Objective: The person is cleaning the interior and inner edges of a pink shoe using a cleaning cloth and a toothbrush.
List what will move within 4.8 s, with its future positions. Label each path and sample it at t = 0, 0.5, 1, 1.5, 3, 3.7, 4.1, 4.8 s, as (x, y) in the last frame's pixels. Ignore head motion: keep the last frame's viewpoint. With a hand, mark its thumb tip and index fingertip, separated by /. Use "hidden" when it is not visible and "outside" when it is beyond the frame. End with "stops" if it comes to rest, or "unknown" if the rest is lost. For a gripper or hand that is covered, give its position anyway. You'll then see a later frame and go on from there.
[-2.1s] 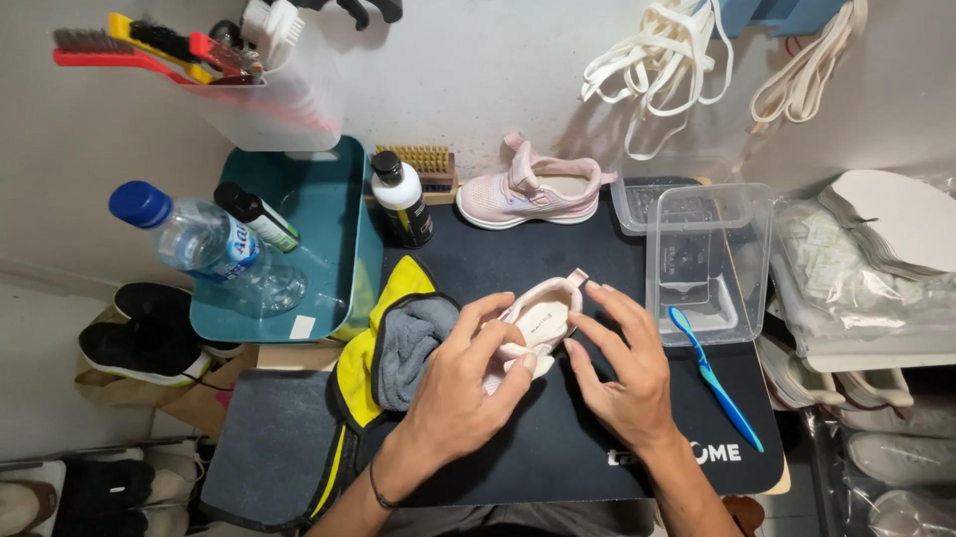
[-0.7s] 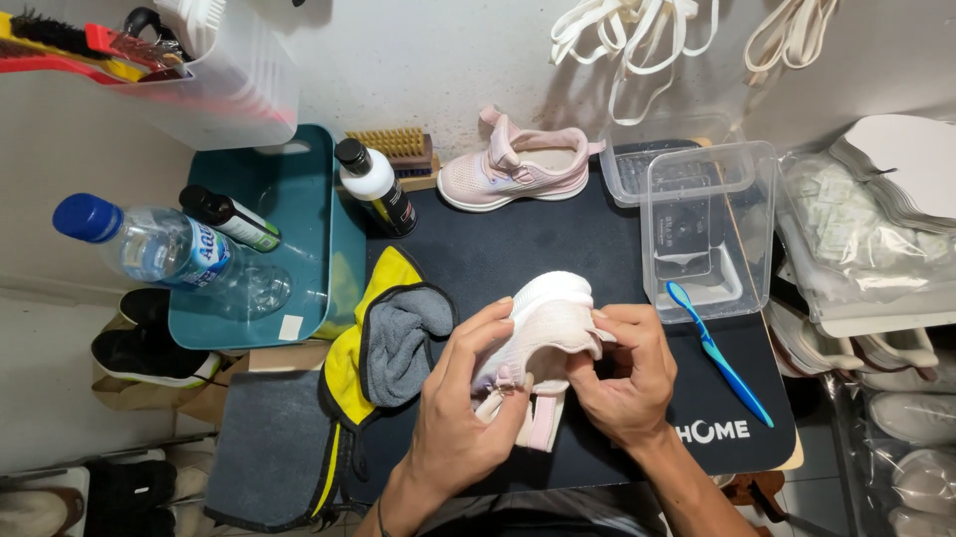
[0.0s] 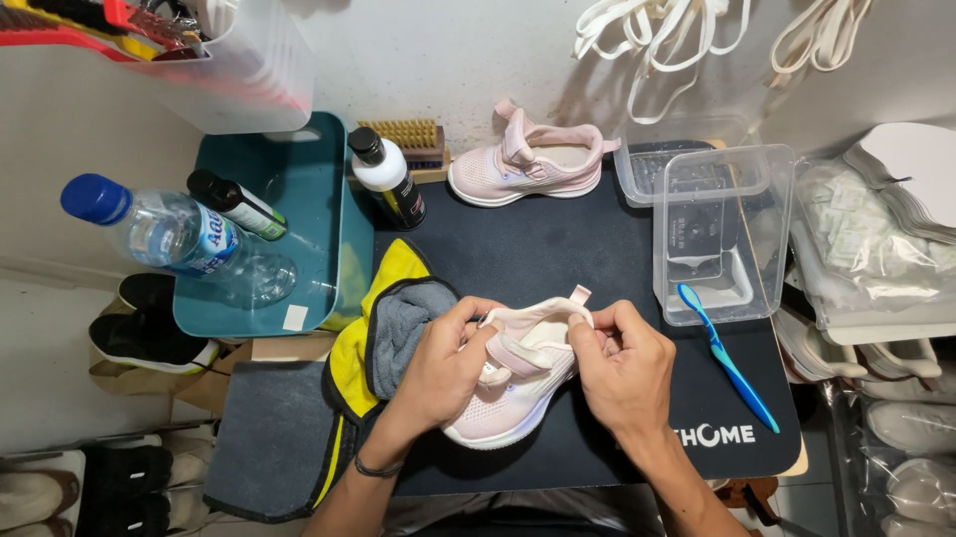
pink child's sneaker: (515, 370) (516, 372) (526, 370) (546, 357) (556, 371) (552, 368) (542, 367) (562, 382)
blue toothbrush: (726, 358) (726, 358) (726, 358) (726, 358) (745, 337) (785, 329) (749, 337) (684, 353)
left hand: (496, 332)/(512, 319) (492, 339)/(511, 320) (523, 365)/(528, 316) (522, 365)/(537, 323) (545, 364)/(550, 307) (568, 338)/(546, 312) (563, 323)/(571, 286) (558, 349)/(617, 304)
right hand: (583, 318)/(586, 330) (576, 325)/(596, 347) (580, 322)/(583, 336) (624, 341)/(602, 337) (761, 375)/(763, 348) (805, 373)/(813, 355) (765, 376)/(772, 354) (702, 370)/(694, 349)

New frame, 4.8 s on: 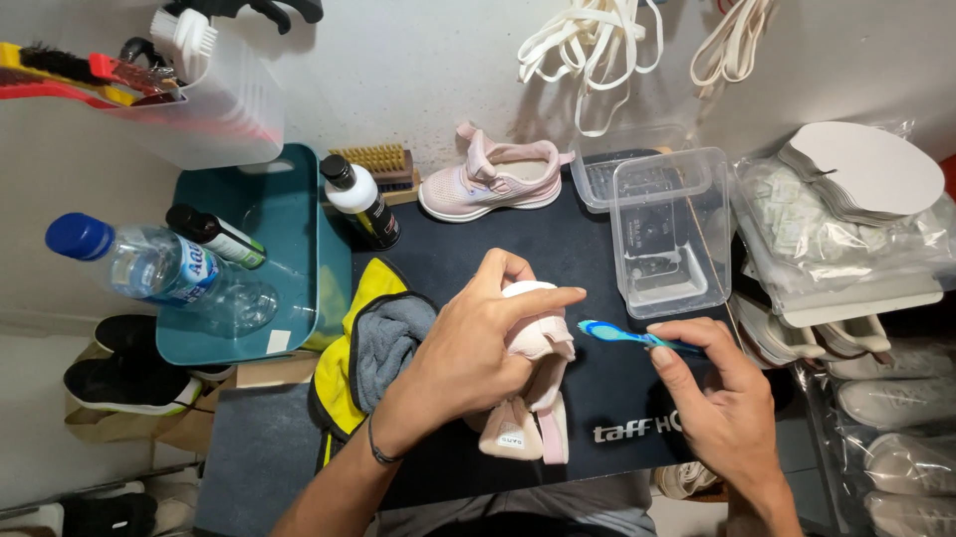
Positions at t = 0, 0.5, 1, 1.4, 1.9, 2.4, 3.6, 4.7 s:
pink child's sneaker: (533, 373) (526, 384) (517, 383) (516, 383) (510, 376) (517, 387) (522, 380) (524, 395)
blue toothbrush: (645, 339) (616, 339) (570, 338) (560, 347) (577, 326) (558, 345) (692, 315) (576, 338)
left hand: (527, 342)/(577, 296) (540, 343)/(550, 304) (526, 330)/(522, 300) (514, 332)/(509, 292) (490, 332)/(497, 288) (503, 338)/(478, 300) (509, 331)/(507, 288) (481, 307)/(512, 306)
right hand: (662, 352)/(653, 333) (625, 339)/(635, 333) (573, 336)/(584, 345) (562, 346)/(577, 357) (577, 330)/(587, 336) (558, 349)/(569, 351) (711, 337)/(712, 332) (591, 348)/(593, 343)

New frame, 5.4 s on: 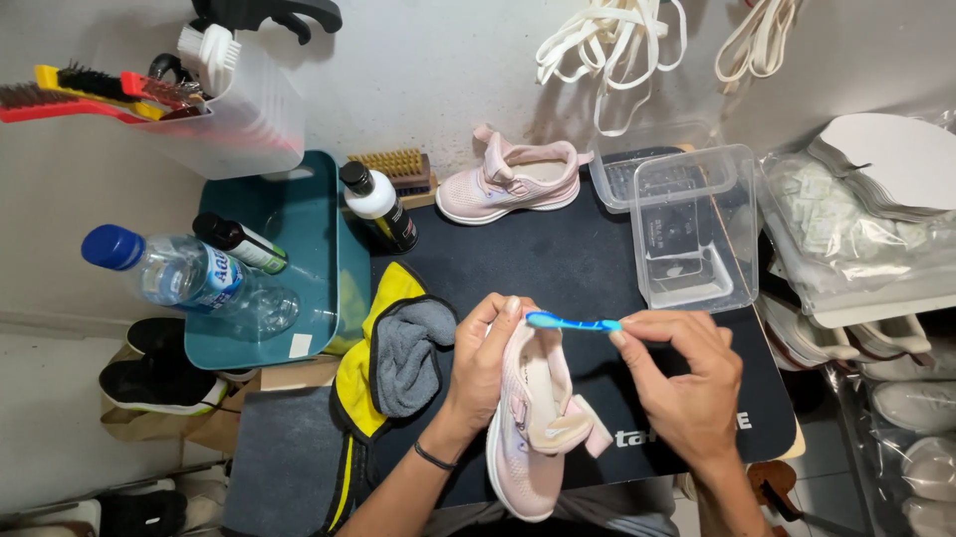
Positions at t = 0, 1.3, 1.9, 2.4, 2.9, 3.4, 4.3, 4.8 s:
pink child's sneaker: (532, 415) (498, 438) (518, 440) (521, 441) (527, 443) (535, 425) (509, 463) (490, 454)
blue toothbrush: (600, 324) (596, 284) (591, 347) (607, 333) (595, 360) (588, 359) (596, 350) (602, 323)
left hand: (518, 304)/(530, 323) (541, 333)/(532, 344) (528, 324)/(520, 347) (528, 327)/(534, 346) (523, 329)/(514, 351) (492, 344)/(500, 352) (507, 338)/(494, 360) (508, 327)/(501, 346)
right hand: (618, 332)/(622, 337) (609, 279)/(631, 281) (607, 347)/(616, 357) (621, 337)/(635, 340) (610, 364)/(623, 369) (602, 371)/(610, 376) (615, 345)/(625, 346) (621, 313)/(630, 311)

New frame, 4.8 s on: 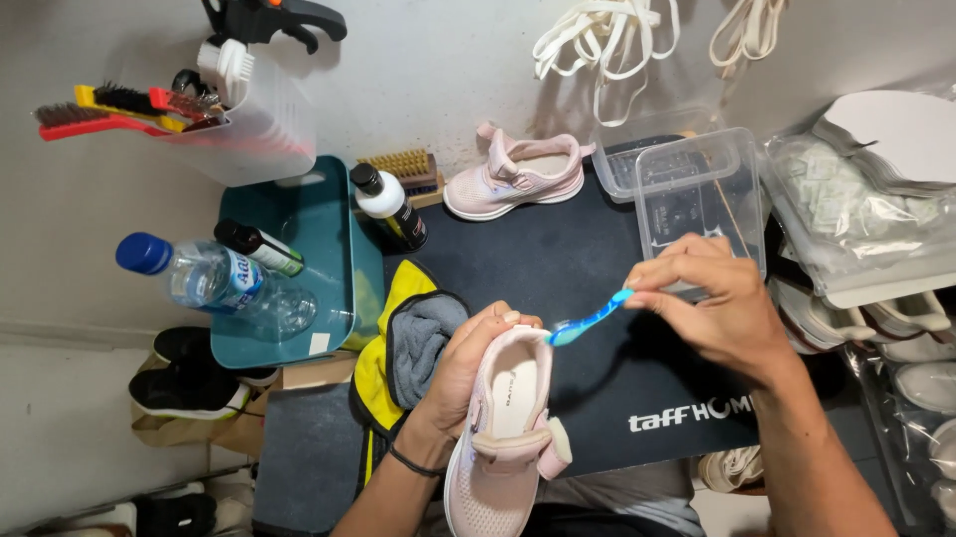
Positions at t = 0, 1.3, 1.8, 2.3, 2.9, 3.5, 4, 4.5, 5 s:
pink child's sneaker: (503, 440) (556, 386) (560, 381) (551, 398) (535, 415) (547, 414) (553, 416) (554, 419) (553, 408)
blue toothbrush: (608, 309) (737, 291) (780, 274) (686, 283) (625, 324) (635, 284) (587, 340) (619, 300) (625, 312)
left hand: (516, 317)/(510, 336) (559, 281)/(552, 295) (575, 278)/(561, 295) (574, 286)/(551, 306) (575, 304)/(552, 324) (540, 297)/(521, 326) (533, 299)/(520, 326) (529, 303)/(518, 327) (524, 305)/(531, 316)
right hand: (626, 299)/(635, 296) (751, 302)/(763, 307) (801, 286)/(827, 291) (702, 287)/(720, 289) (640, 318)/(655, 312) (650, 287)/(661, 295) (598, 340)/(610, 341) (630, 305)/(643, 317) (638, 317)/(650, 323)

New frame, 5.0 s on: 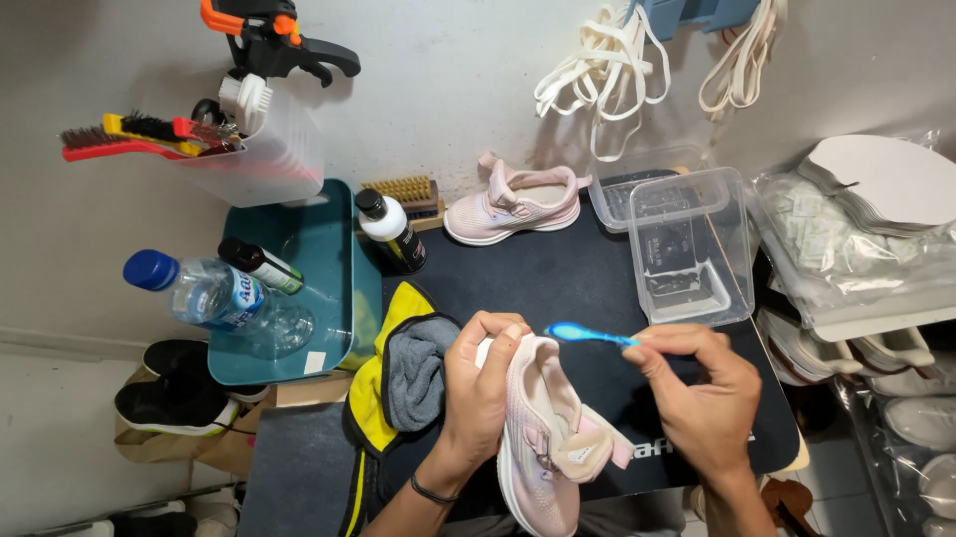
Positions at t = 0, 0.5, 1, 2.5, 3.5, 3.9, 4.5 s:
pink child's sneaker: (544, 433) (543, 413) (549, 413) (559, 413) (541, 402) (524, 415) (527, 436)
blue toothbrush: (615, 340) (596, 375) (598, 355) (608, 352) (756, 316) (649, 344) (609, 341)
left hand: (518, 330)/(524, 340) (508, 342)/(509, 351) (510, 347)/(514, 357) (516, 335)/(522, 347) (564, 298)/(557, 316) (581, 322)/(583, 350) (588, 340)/(563, 352)
right hand: (628, 344)/(639, 351) (606, 383)/(615, 386) (608, 362)/(613, 364) (623, 363)/(627, 363) (769, 329)/(783, 335) (664, 350)/(677, 345) (622, 327)/(626, 323)

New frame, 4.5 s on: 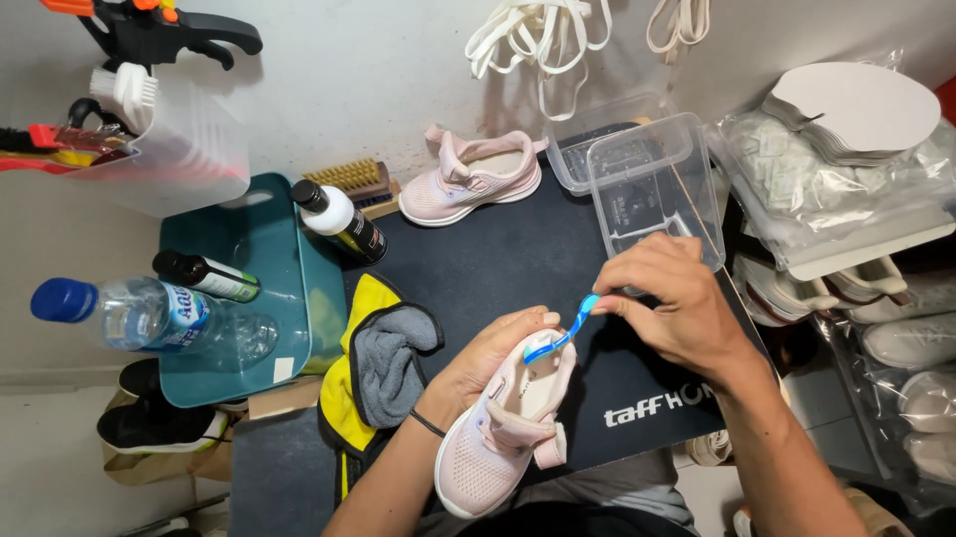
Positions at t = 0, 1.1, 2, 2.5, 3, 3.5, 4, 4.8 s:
pink child's sneaker: (505, 425) (518, 423) (489, 408) (513, 414) (519, 420) (521, 419) (521, 417) (514, 413)
blue toothbrush: (578, 318) (579, 322) (622, 245) (561, 244) (577, 239) (579, 245) (579, 245) (587, 250)
left hand: (558, 318)/(533, 334) (558, 310)/(534, 336) (521, 298)/(540, 330) (532, 302)/(532, 325) (538, 311)/(531, 330) (539, 307)/(529, 327) (543, 309)/(535, 326) (536, 301)/(534, 329)
right hand: (590, 302)/(594, 297) (596, 306)/(606, 303) (654, 219)/(659, 201) (568, 202)/(564, 189) (602, 184)/(593, 172) (601, 195)/(592, 185) (604, 194)/(597, 184) (619, 204)/(611, 192)

